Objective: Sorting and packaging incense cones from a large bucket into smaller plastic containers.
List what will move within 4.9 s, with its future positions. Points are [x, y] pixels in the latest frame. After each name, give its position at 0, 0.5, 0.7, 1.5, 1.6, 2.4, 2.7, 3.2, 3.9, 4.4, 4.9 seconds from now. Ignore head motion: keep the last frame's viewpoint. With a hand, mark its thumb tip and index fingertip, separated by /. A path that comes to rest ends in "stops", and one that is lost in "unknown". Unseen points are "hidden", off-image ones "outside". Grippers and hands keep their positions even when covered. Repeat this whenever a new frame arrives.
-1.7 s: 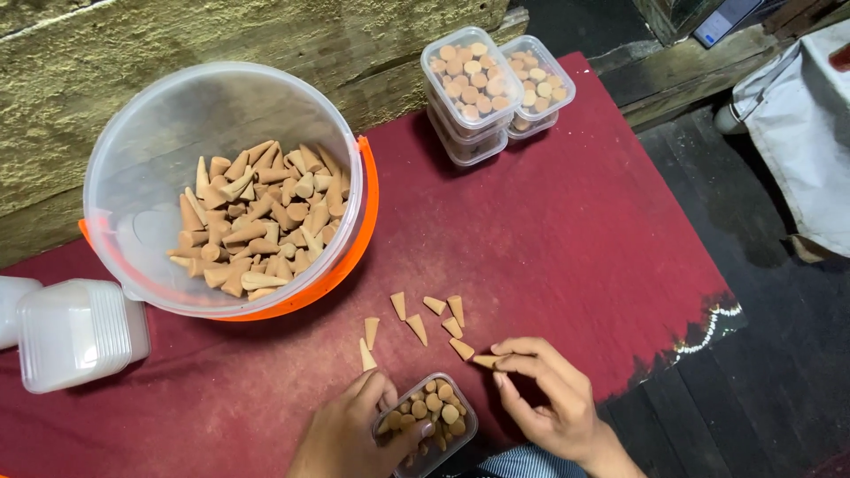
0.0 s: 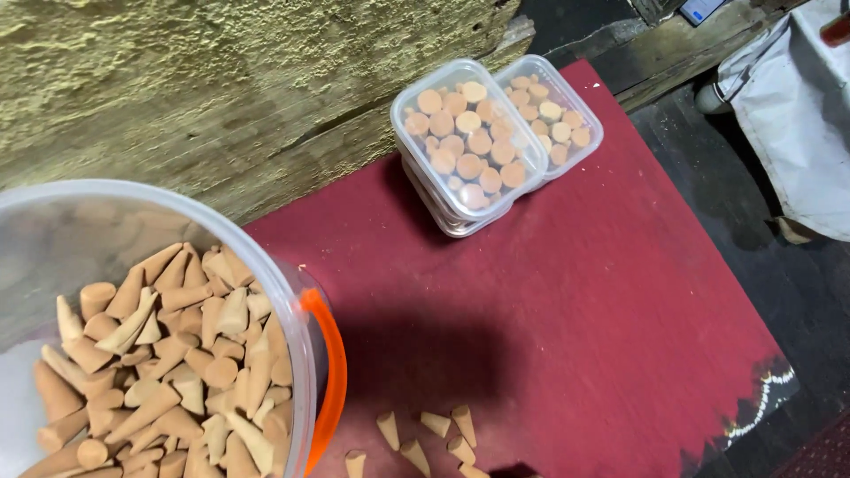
tan incense cone: [473, 473] [473, 473] [473, 473] [473, 473] [473, 473] [473, 473] outside outside outside outside outside
tan incense cone: [416, 457] [416, 457] [416, 457] [416, 457] [416, 457] [416, 457] [416, 457] [416, 457] [416, 457] [416, 457] outside

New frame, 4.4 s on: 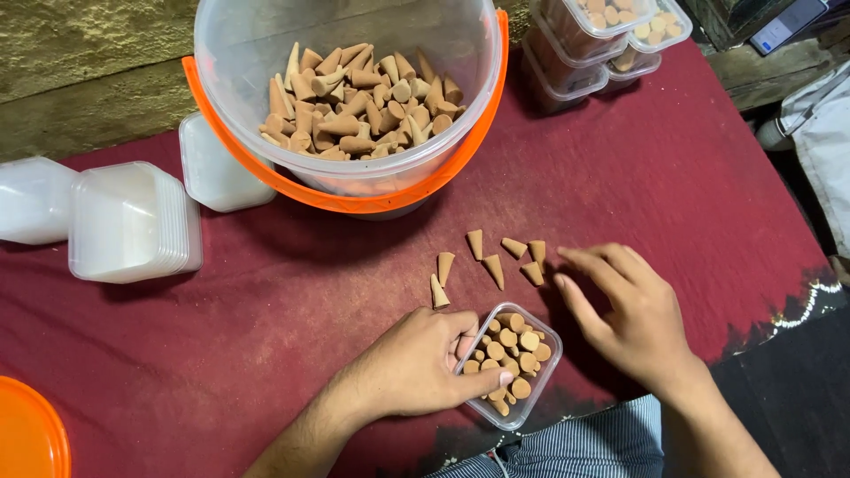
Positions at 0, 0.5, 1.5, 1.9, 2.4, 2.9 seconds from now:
tan incense cone: [494, 271] [494, 305] [492, 390] [484, 397] [529, 378] [522, 378]
left hand: [508, 381]/[448, 363] [499, 373]/[448, 366] [496, 368]/[450, 363] [477, 361]/[449, 369] [470, 376]/[450, 375] [483, 385]/[453, 376]
right hand: [561, 281]/[561, 253] [487, 284]/[491, 254] [527, 424]/[509, 410] [506, 427]/[482, 407] [541, 393]/[546, 384] [541, 386]/[544, 381]

